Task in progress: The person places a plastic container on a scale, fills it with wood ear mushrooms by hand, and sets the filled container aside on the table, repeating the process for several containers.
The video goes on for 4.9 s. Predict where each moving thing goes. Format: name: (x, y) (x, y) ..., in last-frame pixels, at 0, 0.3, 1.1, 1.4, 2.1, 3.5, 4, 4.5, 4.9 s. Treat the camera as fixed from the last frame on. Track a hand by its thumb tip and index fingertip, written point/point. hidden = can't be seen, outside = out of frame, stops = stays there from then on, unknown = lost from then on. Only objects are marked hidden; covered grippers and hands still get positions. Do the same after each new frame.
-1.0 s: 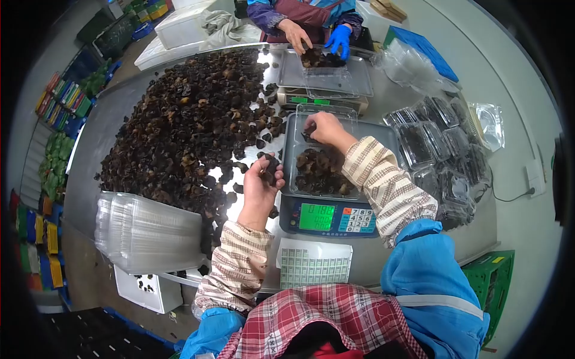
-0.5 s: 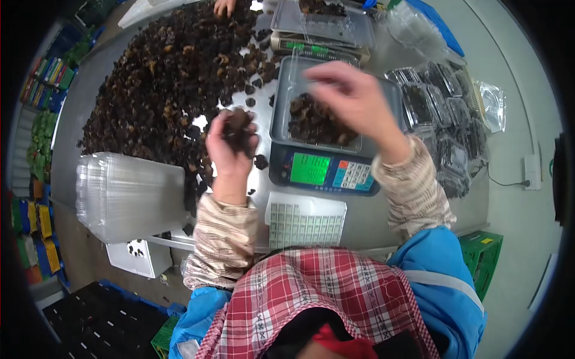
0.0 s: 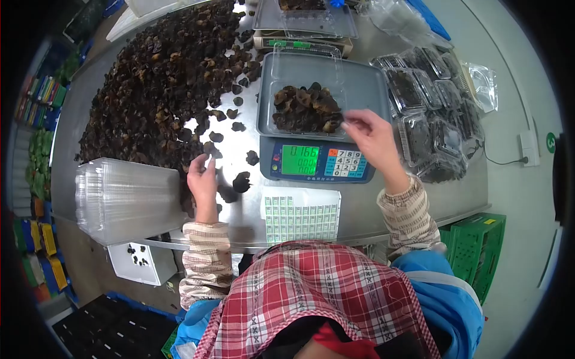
clear plastic clamshell container: (306, 108) (306, 108) (325, 100) (448, 137) stops
large handful of wood ear mushrooms: hidden hidden hidden hidden hidden (317, 85) (299, 102) (311, 107) (311, 107)
small handful of wood ear mushrooms: hidden hidden hidden hidden hidden hidden (244, 160) (222, 133) (314, 91)
left hand: (212, 160)/(205, 156) (253, 122)/(246, 118) (298, 105)/(300, 96) (321, 134)/(317, 119) (115, 221)/(112, 217) (307, 142)/(300, 139) (249, 155)/(231, 137) (232, 129)/(225, 124) (315, 96)/(308, 72)
right hand: (348, 125)/(350, 116) (348, 64)/(343, 72) (370, 124)/(367, 106) (374, 134)/(372, 117) (154, 149)/(135, 138) (312, 91)/(304, 76) (307, 126)/(293, 85) (327, 105)/(318, 90) (339, 104)/(335, 84)

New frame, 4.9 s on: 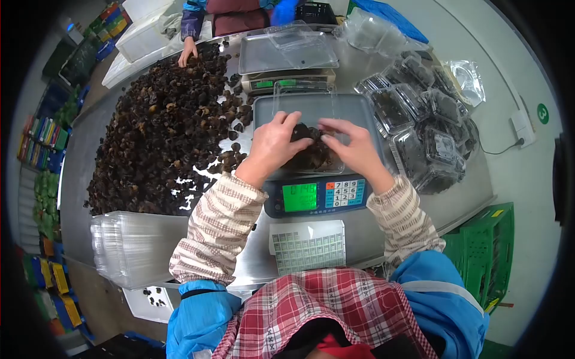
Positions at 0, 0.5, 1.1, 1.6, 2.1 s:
left hand: (303, 138)/(294, 116) (222, 183)/(223, 191) (240, 203)/(230, 198) (251, 200)/(241, 194) (238, 222)/(227, 214)
right hand: (326, 142)/(320, 124) (363, 171)/(363, 163) (323, 138)/(314, 128) (310, 139)/(307, 135) (313, 148)/(314, 141)

